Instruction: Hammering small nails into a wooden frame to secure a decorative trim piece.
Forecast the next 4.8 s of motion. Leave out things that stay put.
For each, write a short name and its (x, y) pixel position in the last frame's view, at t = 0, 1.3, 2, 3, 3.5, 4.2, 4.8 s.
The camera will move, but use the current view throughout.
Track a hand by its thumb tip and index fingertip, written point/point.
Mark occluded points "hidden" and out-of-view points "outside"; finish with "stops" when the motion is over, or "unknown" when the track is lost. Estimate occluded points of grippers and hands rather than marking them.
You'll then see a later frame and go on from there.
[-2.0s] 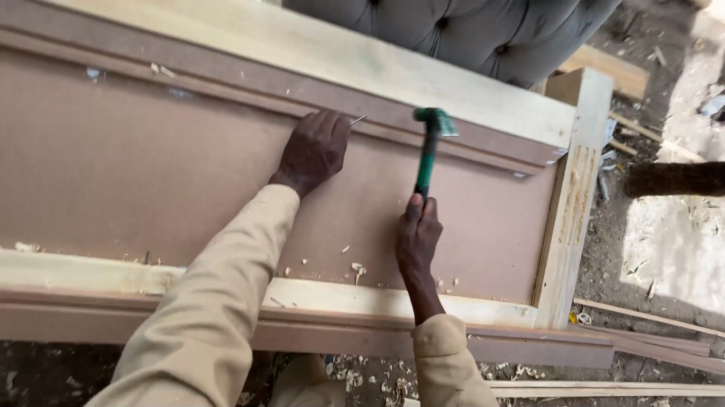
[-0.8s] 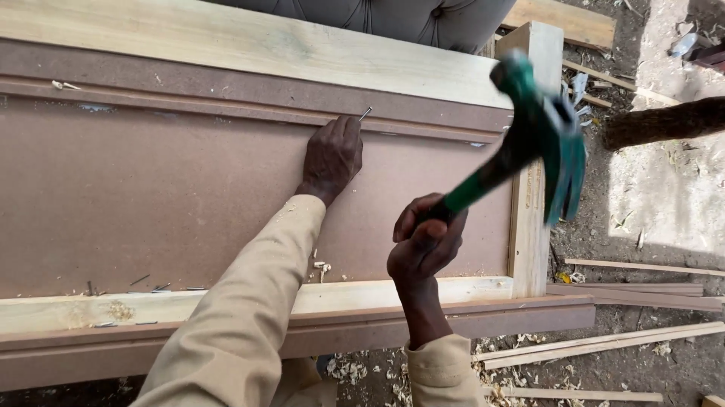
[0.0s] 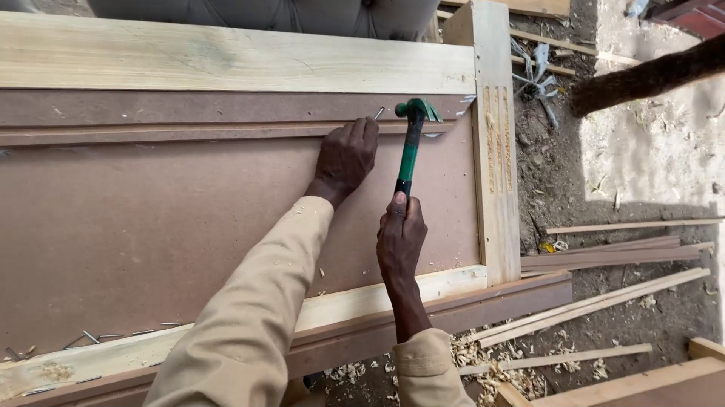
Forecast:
green claw hammer: (410, 149) (469, 166) (469, 156) (522, 162) (511, 175) (298, 173) (85, 102)
long steel nail: (377, 115) (393, 127) (451, 116) (465, 116) (367, 135) (101, 136) (92, 133)
left hand: (370, 133)/(371, 126) (377, 143)/(376, 146) (433, 129)/(439, 124) (435, 132)/(444, 129) (356, 148)/(359, 144) (94, 151)/(95, 151) (84, 155)/(86, 149)
right hand: (404, 193)/(388, 212) (447, 196)/(419, 203) (454, 193)/(430, 200) (492, 198)/(466, 203) (479, 204)/(457, 208) (286, 214)/(280, 227) (107, 221)/(134, 220)

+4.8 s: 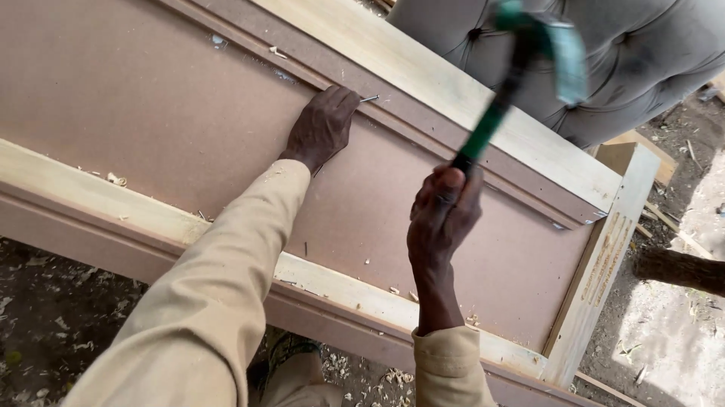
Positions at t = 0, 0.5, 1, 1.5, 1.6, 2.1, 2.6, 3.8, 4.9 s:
green claw hammer: (498, 104) (461, 174) (440, 151) (305, 49) (288, 29) outside (311, 82) (324, 62) outside
long steel nail: (367, 99) (364, 103) (241, 32) (237, 28) (237, 24) (235, 24) (229, 20) outside outside
left hand: (350, 110)/(355, 107) (353, 106)/(356, 105) (224, 43)/(231, 47) (207, 45)/(224, 34) (207, 42)/(223, 33) (205, 38)/(223, 33) (199, 38)/(216, 29) outside outside
right hand: (454, 175)/(429, 179) (437, 193)/(413, 200) (412, 186)/(399, 202) (298, 113)/(307, 133) (282, 101)/(294, 122) (269, 65)/(280, 80) (317, 129)/(330, 143) (291, 95)/(296, 123) outside

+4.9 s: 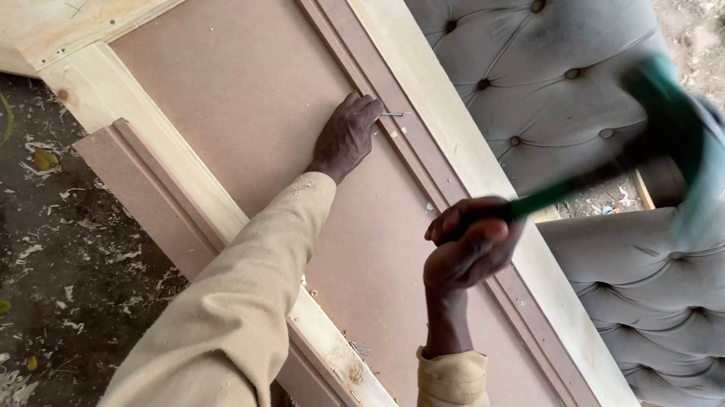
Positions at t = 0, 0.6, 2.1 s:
green claw hammer: (583, 181) (466, 191) outside
long steel nail: (391, 114) (373, 86) outside
left hand: (373, 117)/(377, 121) (351, 91)/(354, 86) outside
right hand: (492, 220)/(456, 201) (439, 220)/(406, 233) outside

